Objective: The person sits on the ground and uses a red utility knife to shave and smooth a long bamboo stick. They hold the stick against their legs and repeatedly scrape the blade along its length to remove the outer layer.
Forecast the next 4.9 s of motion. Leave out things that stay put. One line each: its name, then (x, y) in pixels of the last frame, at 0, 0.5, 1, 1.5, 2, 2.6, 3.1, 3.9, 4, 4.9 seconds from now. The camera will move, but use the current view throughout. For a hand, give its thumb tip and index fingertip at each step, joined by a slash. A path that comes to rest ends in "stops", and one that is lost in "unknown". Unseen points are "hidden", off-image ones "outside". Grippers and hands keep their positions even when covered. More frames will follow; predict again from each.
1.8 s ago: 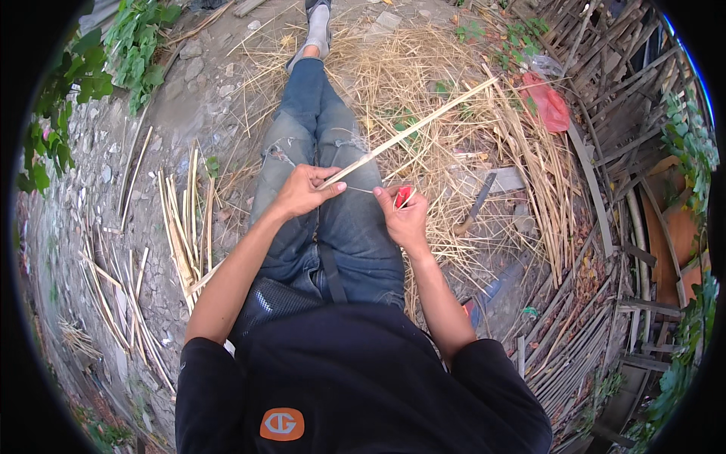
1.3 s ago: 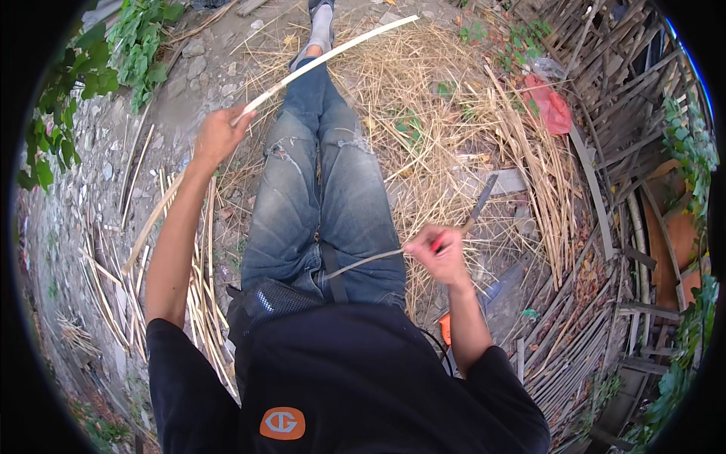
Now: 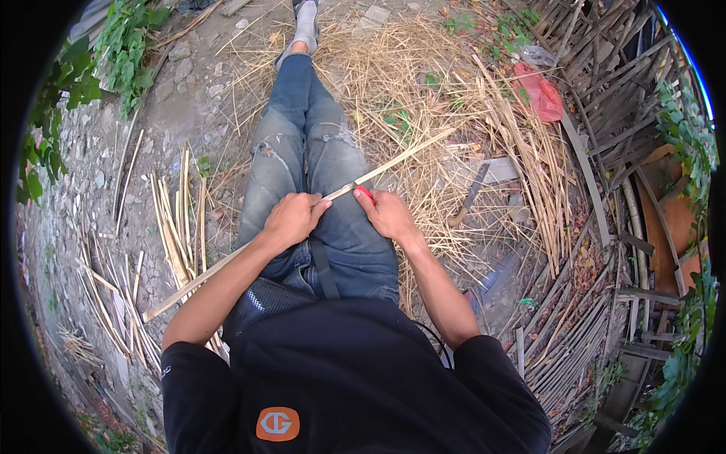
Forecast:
long bamboo stick: (324, 200) (271, 225) (208, 265) (324, 209) (326, 209) (234, 274) (305, 218) (255, 247) (232, 251) (314, 213)
red utility knife: (365, 194) (363, 187) (513, 184) (388, 185) (362, 203) (459, 192) (374, 205) (431, 176) (478, 188) (367, 204)
left hand: (327, 202)/(320, 205) (271, 235)/(264, 231) (189, 280)/(192, 280) (324, 210)/(314, 220) (326, 210)/(314, 222) (219, 283)/(210, 290) (301, 220)/(291, 231) (242, 256)/(229, 259) (220, 257)/(208, 260) (316, 216)/(297, 224)
right hand: (357, 192)/(371, 207) (354, 186)/(366, 200) (507, 171)/(510, 188) (380, 180)/(392, 200) (353, 203)/(372, 216) (451, 182)/(451, 203) (366, 206)/(380, 217) (427, 164)/(425, 186) (470, 176)/(469, 195) (360, 201)/(375, 217)

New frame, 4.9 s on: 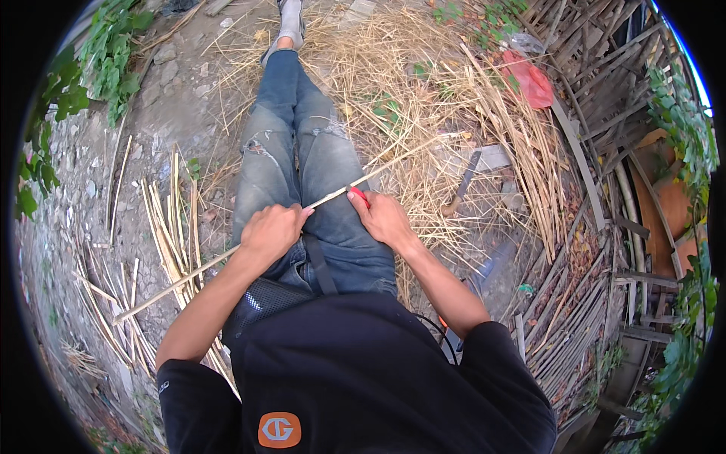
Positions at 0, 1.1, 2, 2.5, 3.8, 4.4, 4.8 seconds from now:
long bamboo stick: (307, 209) (308, 197) (283, 213) (236, 243) (258, 238) (313, 200) (312, 202)
red utility knife: (361, 196) (377, 187) (378, 175) (478, 173) (458, 161) (358, 189) (356, 191)
left hand: (309, 212)/(290, 220) (309, 200)/(292, 210) (283, 220)/(269, 220) (228, 256)/(221, 256) (252, 249)/(243, 249) (316, 206)/(305, 205) (312, 208)/(300, 209)
right hand: (353, 195)/(369, 210) (367, 185)/(380, 197) (373, 170)/(383, 188) (476, 160)/(468, 181) (452, 153)/(447, 172) (350, 190)/(365, 204) (347, 190)/(362, 202)

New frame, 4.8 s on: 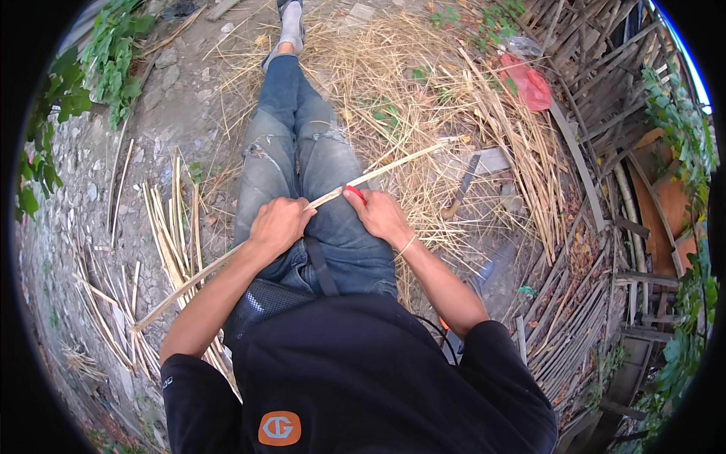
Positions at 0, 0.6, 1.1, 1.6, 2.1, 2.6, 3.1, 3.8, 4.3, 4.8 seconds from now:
long bamboo stick: (313, 205) (227, 251) (307, 206) (318, 203) (251, 244) (298, 212) (317, 208) (239, 262) (264, 236) (265, 236)
red utility knife: (356, 194) (495, 187) (385, 180) (356, 195) (420, 189) (384, 177) (354, 200) (390, 179) (428, 170) (408, 176)
left hand: (312, 211)/(301, 213) (210, 270)/(204, 274) (309, 210)/(304, 209) (318, 210)/(313, 208) (242, 254)/(237, 250) (295, 221)/(292, 218) (316, 213)/(312, 212) (227, 277)/(224, 275) (253, 249)/(248, 240) (260, 246)/(258, 238)
right hand: (348, 194)/(362, 206) (482, 174)/(484, 191) (379, 178)/(391, 197) (348, 194)/(364, 211) (414, 179)/(418, 206) (379, 175)/(390, 196) (347, 199)/(364, 215) (395, 175)/(399, 201) (420, 165)/(424, 190) (396, 169)/(403, 192)

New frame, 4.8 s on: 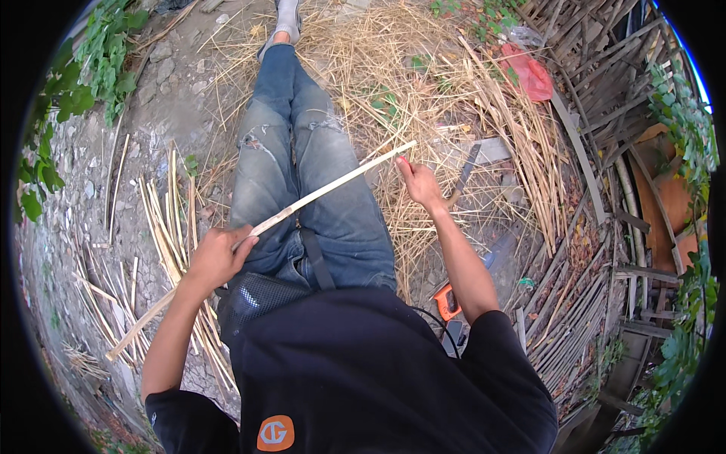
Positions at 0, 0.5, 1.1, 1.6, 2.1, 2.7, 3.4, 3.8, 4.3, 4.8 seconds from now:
long bamboo stick: (261, 228) (268, 227) (216, 261) (241, 239) (231, 250) (246, 240) (218, 255) (260, 228) (286, 203) (313, 182)
red utility knife: (407, 166) (362, 184) (475, 183) (368, 182) (437, 167) (370, 179) (468, 176) (443, 146) (412, 142) (360, 158)
left hand: (256, 239)/(254, 230) (262, 237)/(259, 229) (201, 279)/(200, 277) (229, 254)/(224, 245) (216, 266)/(215, 260) (232, 255)/(228, 246) (198, 273)/(196, 267) (243, 245)/(240, 239) (274, 218)/(271, 210) (314, 187)/(315, 184)
right hand: (395, 158)/(402, 182) (352, 184)/(368, 199) (470, 170)/(464, 189) (363, 180)/(377, 197) (436, 155)/(435, 179) (361, 176)/(372, 197) (459, 164)/(461, 187) (443, 138)/(433, 152) (395, 132)/(402, 138) (347, 155)/(357, 166)

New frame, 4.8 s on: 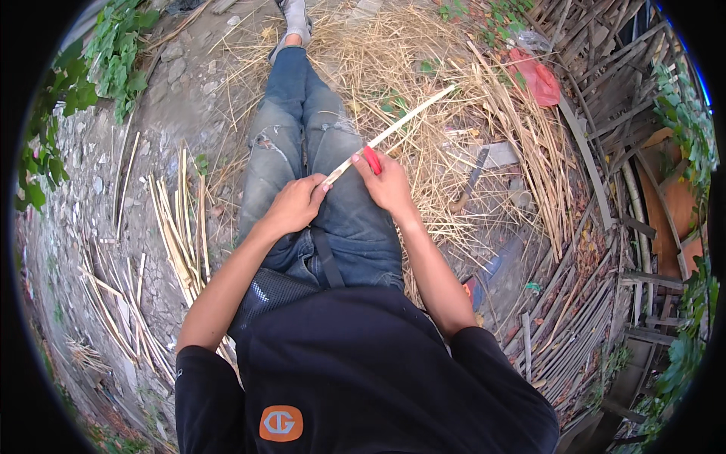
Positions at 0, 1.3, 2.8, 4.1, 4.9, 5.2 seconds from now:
long bamboo stick: (326, 183) (244, 240) (339, 183) (288, 229) (337, 188) (337, 191)
red utility knife: (372, 160) (365, 179) (365, 183) (396, 194) (369, 188) (361, 189)
left hand: (326, 187)/(327, 185) (242, 249)/(231, 254) (341, 187)/(337, 184) (282, 238)/(276, 234) (340, 191)/(337, 189) (340, 195)/(336, 192)
right hand: (359, 157)/(368, 168) (356, 178)/(372, 197) (360, 183)/(373, 200) (391, 186)/(395, 214) (362, 190)/(377, 202) (355, 190)/(371, 202)

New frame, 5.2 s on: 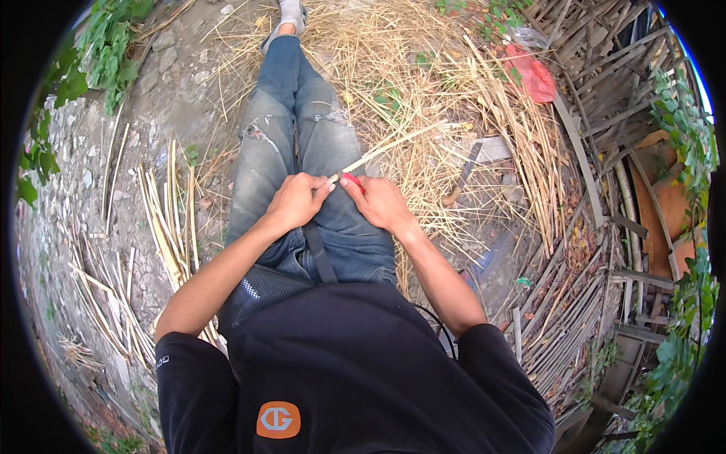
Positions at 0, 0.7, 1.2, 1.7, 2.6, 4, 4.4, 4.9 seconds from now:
long bamboo stick: (327, 183) (226, 258) (319, 183) (324, 181) (270, 217) (243, 240) (279, 202) (325, 175)
red utility knife: (352, 180) (460, 186) (365, 175) (350, 177) (404, 157) (430, 169) (413, 155) (348, 173)
left hand: (330, 186)/(326, 184) (214, 270)/(214, 262) (319, 186)/(315, 188) (325, 184)/(320, 189) (264, 222)/(262, 228) (233, 246)/(221, 249) (279, 207)/(267, 210) (324, 181)/(316, 182)
right hand: (345, 182)/(362, 194) (456, 171)/(449, 192) (360, 170)/(372, 192) (344, 176)/(361, 195) (398, 146)/(398, 174) (426, 159)/(426, 188) (409, 148)/(411, 175) (342, 173)/(359, 190)

